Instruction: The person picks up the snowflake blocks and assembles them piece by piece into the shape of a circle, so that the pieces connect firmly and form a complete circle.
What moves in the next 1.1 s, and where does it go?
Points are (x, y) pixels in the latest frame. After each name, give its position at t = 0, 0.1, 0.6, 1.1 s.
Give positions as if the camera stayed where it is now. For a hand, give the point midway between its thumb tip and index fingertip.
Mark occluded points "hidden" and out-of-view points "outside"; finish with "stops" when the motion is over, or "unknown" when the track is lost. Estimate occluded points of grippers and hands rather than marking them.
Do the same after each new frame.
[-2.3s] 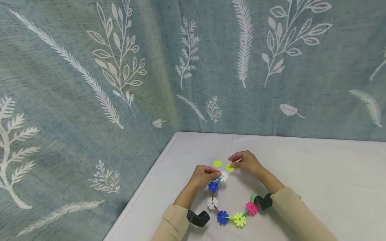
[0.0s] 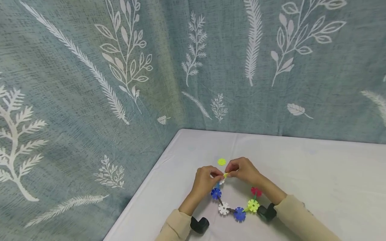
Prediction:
right hand: (218, 171) (219, 166) (215, 162) (220, 163)

